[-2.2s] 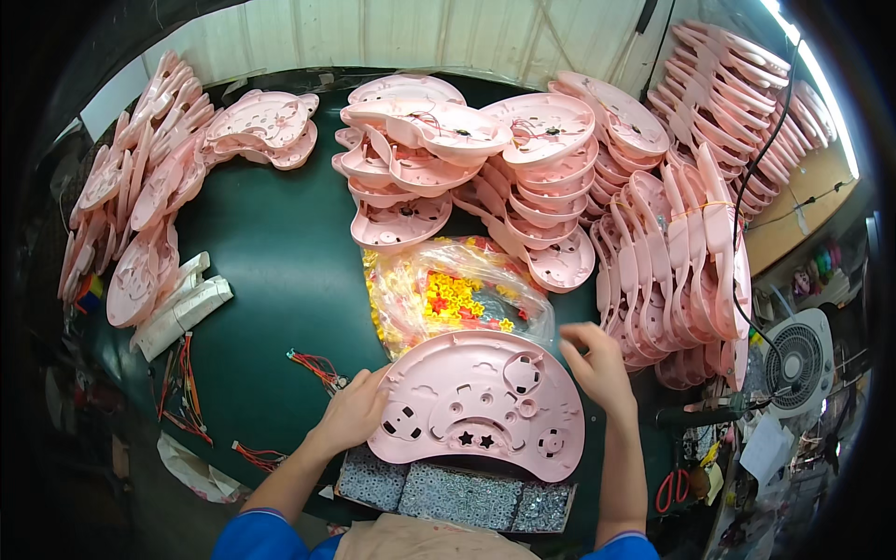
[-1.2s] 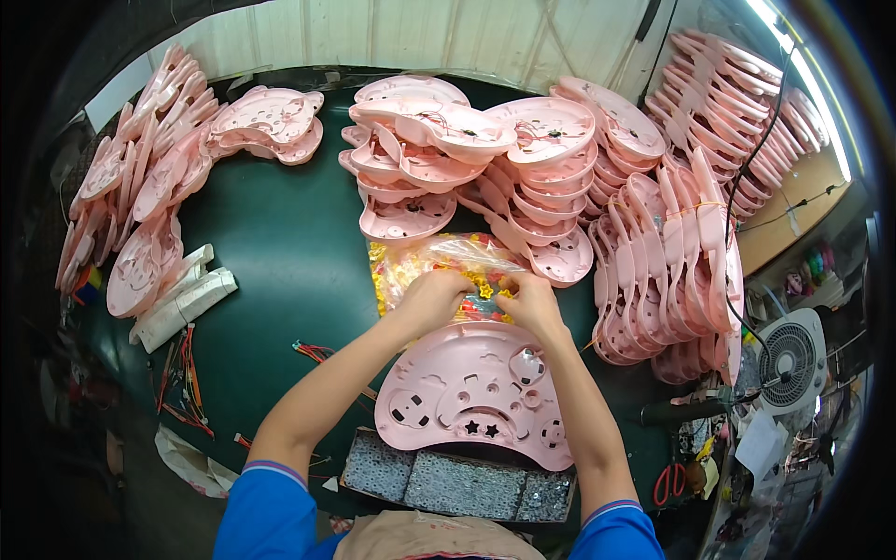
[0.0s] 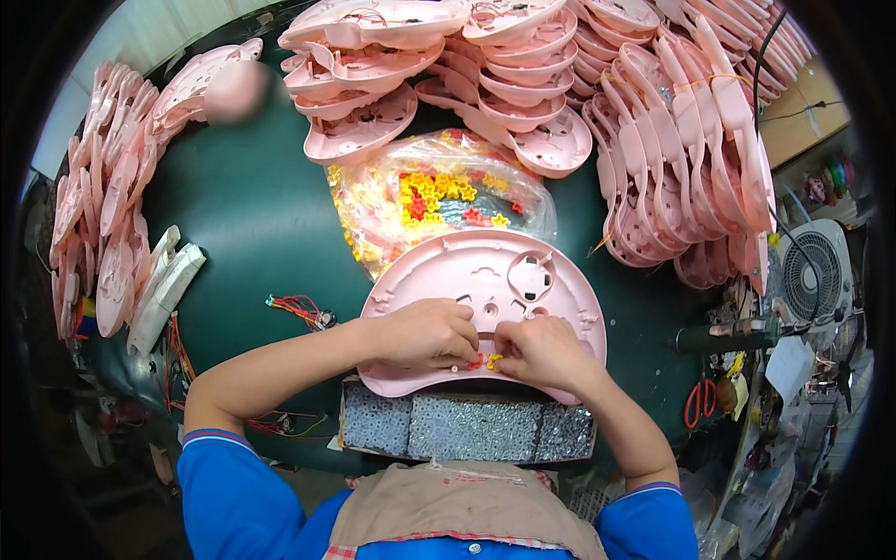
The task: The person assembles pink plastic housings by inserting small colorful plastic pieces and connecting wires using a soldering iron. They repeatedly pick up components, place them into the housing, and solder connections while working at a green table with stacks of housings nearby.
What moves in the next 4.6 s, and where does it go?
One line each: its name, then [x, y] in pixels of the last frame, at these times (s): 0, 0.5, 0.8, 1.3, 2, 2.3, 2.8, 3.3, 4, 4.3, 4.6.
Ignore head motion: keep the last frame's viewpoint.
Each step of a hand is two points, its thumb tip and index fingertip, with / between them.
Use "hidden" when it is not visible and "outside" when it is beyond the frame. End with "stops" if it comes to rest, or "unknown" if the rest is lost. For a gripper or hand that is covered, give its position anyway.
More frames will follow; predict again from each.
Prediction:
electric screwdriver: [722, 337] [722, 337] [722, 337] [722, 337] [722, 337] [722, 337] [722, 337] [722, 337] [731, 340] [717, 407] [654, 458]
left hand: [461, 370]/[470, 365] [447, 424]/[439, 411] [449, 435]/[445, 428] [455, 429]/[460, 421] [462, 362]/[463, 357] [467, 353]/[471, 346] [437, 358]/[434, 348] [492, 438]/[488, 431] [520, 442]/[513, 433] [520, 431]/[520, 420] [509, 427]/[504, 418]
right hand: [500, 364]/[506, 351] [479, 425]/[482, 414] [475, 440]/[480, 430] [487, 447]/[475, 438] [508, 430]/[499, 421] [518, 369]/[510, 359] [507, 367]/[509, 360] [505, 354]/[511, 355] [693, 340]/[720, 312] [662, 447]/[677, 390] [590, 480]/[623, 433]

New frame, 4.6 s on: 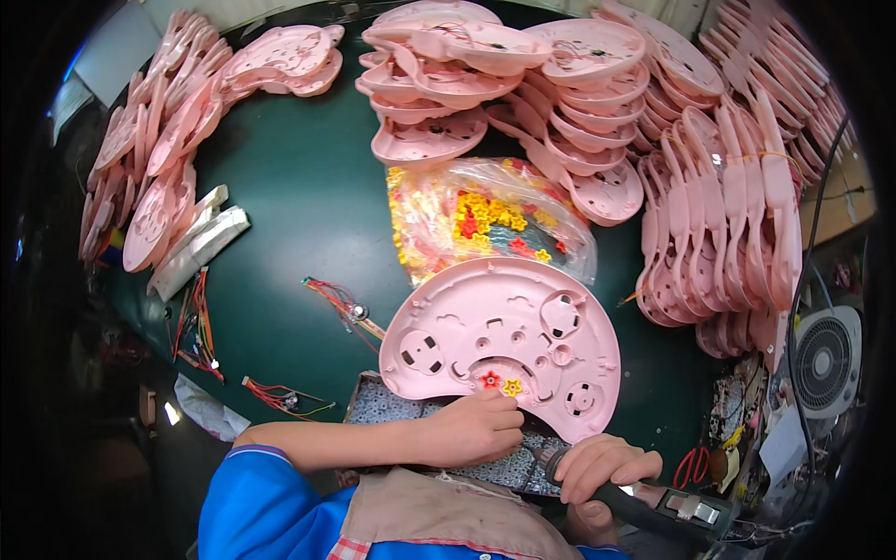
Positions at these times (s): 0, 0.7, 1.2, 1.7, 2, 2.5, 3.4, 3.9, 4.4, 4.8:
electric screwdriver: [647, 498] [606, 489] [626, 480] [651, 482] [656, 480] [658, 478] [643, 464] [615, 434] [604, 482] [635, 502]
circuit board with wires: [350, 308] [350, 308] [382, 331] [293, 233] [247, 207] [259, 221] [437, 354] [434, 357] [468, 368] [468, 368]
left hand: [510, 452]/[508, 443] [409, 342]/[408, 329] [366, 332]/[364, 326] [272, 245]/[275, 243] [213, 168]/[225, 163] [222, 155]/[240, 144] [507, 391]/[512, 378] [505, 392]/[506, 383] [496, 441]/[499, 429] [501, 447]/[502, 437]
right hand: [580, 513]/[621, 474] [571, 473]/[614, 437] [598, 456]/[636, 421] [618, 456]/[655, 422] [624, 454]/[657, 421] [626, 456]/[660, 423] [590, 441]/[635, 416] [564, 412]/[598, 392] [536, 471]/[567, 447] [576, 506]/[624, 475]

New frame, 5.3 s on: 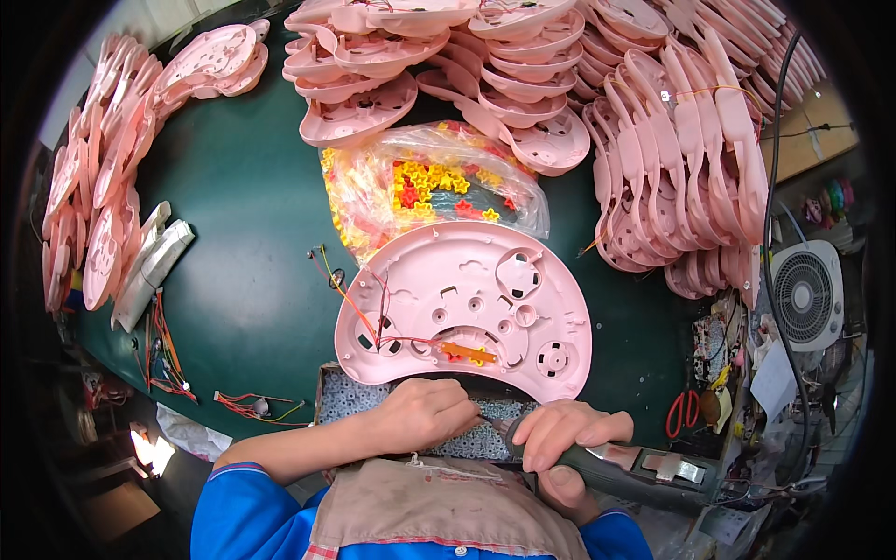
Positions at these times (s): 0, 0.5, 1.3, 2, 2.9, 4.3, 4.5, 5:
electric screwdriver: [616, 462] [589, 399] [615, 453] [567, 387] [641, 437] [657, 454] [657, 452] [667, 463]
circuit board with wires: [427, 343] [443, 350] [424, 346] [418, 344] [413, 341] [411, 336] [411, 342] [444, 338]
left hand: [476, 423]/[467, 414] [447, 352]/[439, 345] [459, 425]/[462, 412] [406, 350]/[386, 337] [348, 293]/[348, 275] [329, 296]/[327, 282] [331, 293]/[337, 283] [519, 310]/[521, 298]
right hand: [542, 472]/[584, 435] [509, 376]/[546, 346] [546, 469]/[587, 423] [471, 369]/[513, 335] [572, 429]/[603, 398] [603, 442]/[633, 411] [602, 439]/[630, 409] [604, 447]/[639, 422]

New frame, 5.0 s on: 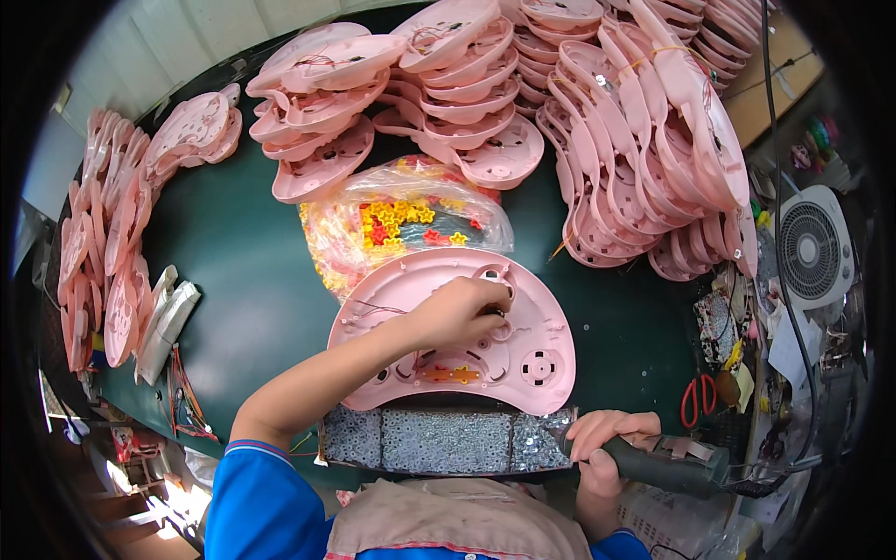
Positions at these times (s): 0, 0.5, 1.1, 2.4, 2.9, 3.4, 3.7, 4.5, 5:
electric screwdriver: [658, 462] [659, 457] [662, 466] [672, 463] [672, 418] [664, 399] [659, 405] [648, 416] [635, 366]
circuit board with wires: [431, 360] [416, 365] [441, 364] [478, 371] [488, 366] [464, 368] stops
left hand: [498, 325]/[500, 313] [357, 349]/[379, 337] [460, 317]/[473, 302] [496, 339]/[501, 327] [501, 339]/[503, 327] [521, 375]/[518, 362] [518, 377]/[509, 363] [516, 372]/[513, 355] [506, 359]/[502, 339]
right hand: [587, 451]/[623, 422] [590, 446]/[625, 415] [591, 453]/[629, 424] [612, 458]/[642, 422] [621, 411]/[659, 371] [623, 403]/[656, 363] [609, 409]/[648, 365] [599, 410]/[641, 365] [566, 337]/[601, 312]

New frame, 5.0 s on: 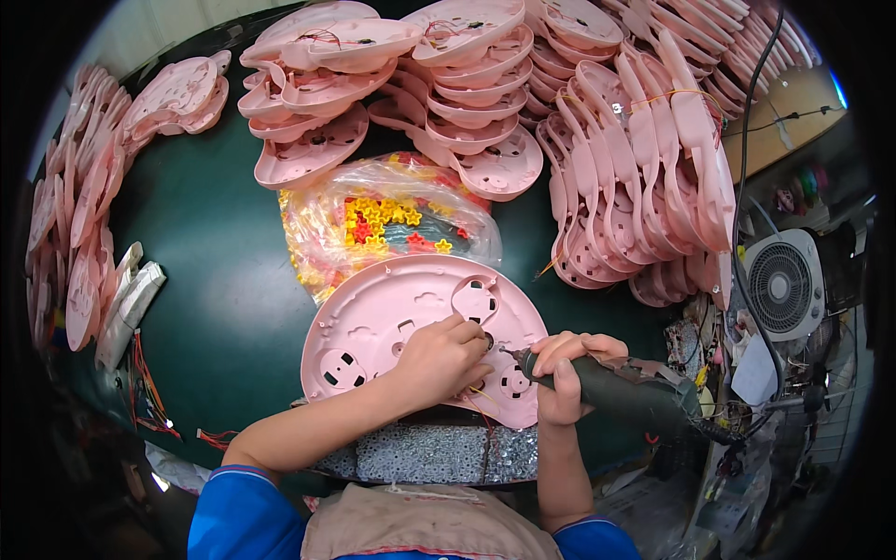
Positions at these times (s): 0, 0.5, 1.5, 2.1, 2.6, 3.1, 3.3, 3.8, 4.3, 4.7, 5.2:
electric screwdriver: [619, 392] [617, 362] [660, 479] [660, 465] [595, 374] [610, 341] [692, 357] stops
circuit board with wires: [473, 392] [473, 392] [473, 392] [473, 392] [473, 392] [473, 392] [409, 402] [398, 391] [406, 382] [420, 380] [427, 382]
left hand: [482, 371]/[480, 351] [480, 379]/[482, 345] [514, 445]/[511, 434] [507, 431]/[508, 412] [475, 383]/[466, 344] [439, 370]/[432, 344] [405, 407]/[394, 388] [392, 388]/[402, 381] [412, 378]/[403, 374] [435, 402]/[422, 395] [431, 387]/[423, 378]
right hand: [555, 361]/[590, 338] [559, 355]/[585, 328] [614, 487]/[644, 452] [627, 466]/[661, 425] [532, 349]/[563, 322] [554, 332]/[579, 296] [669, 358]/[711, 347] [446, 395]/[449, 385] [459, 334]/[458, 324] [455, 338]/[454, 330] [446, 344]/[438, 331]

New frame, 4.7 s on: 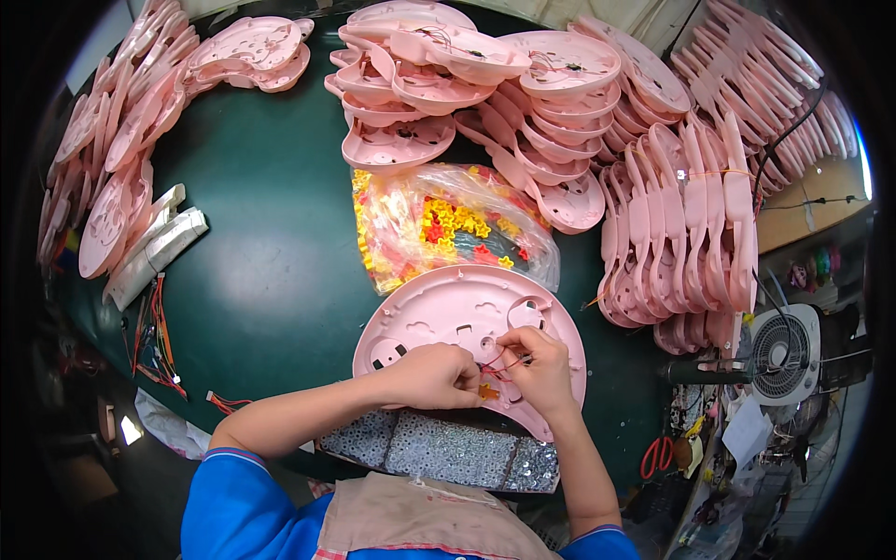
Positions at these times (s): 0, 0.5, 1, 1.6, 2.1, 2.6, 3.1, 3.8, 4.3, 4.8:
pink plastic housing: [472, 342] [472, 342] [472, 342] [472, 342] [472, 342] [471, 347] [594, 62] [517, 44] stops
circuit board with wires: [489, 379] [487, 383] [483, 381] [481, 380] [478, 381] [479, 384] [610, 85] [536, 59] hidden hidden
pink plastic housing: [115, 221] [115, 221] [115, 221] [115, 221] [115, 221] [115, 221] [115, 221] [108, 218] [158, 204] [201, 235]
left hand: [474, 405]/[460, 397] [469, 392]/[462, 382] [464, 360]/[454, 364] [430, 366]/[430, 360] [442, 354]/[442, 350] [441, 367]/[440, 359] [343, 348]/[335, 319] [157, 225]/[150, 208] [234, 226]/[234, 214] [262, 272]/[235, 225]
right hand: [503, 349]/[504, 341] [491, 353]/[487, 340] [505, 356]/[504, 332] [516, 371]/[517, 364] [511, 386]/[507, 373] [570, 385]/[590, 361] [656, 185]/[674, 167] [552, 143]/[546, 125] [563, 231]/[558, 215] [566, 285]/[557, 272]

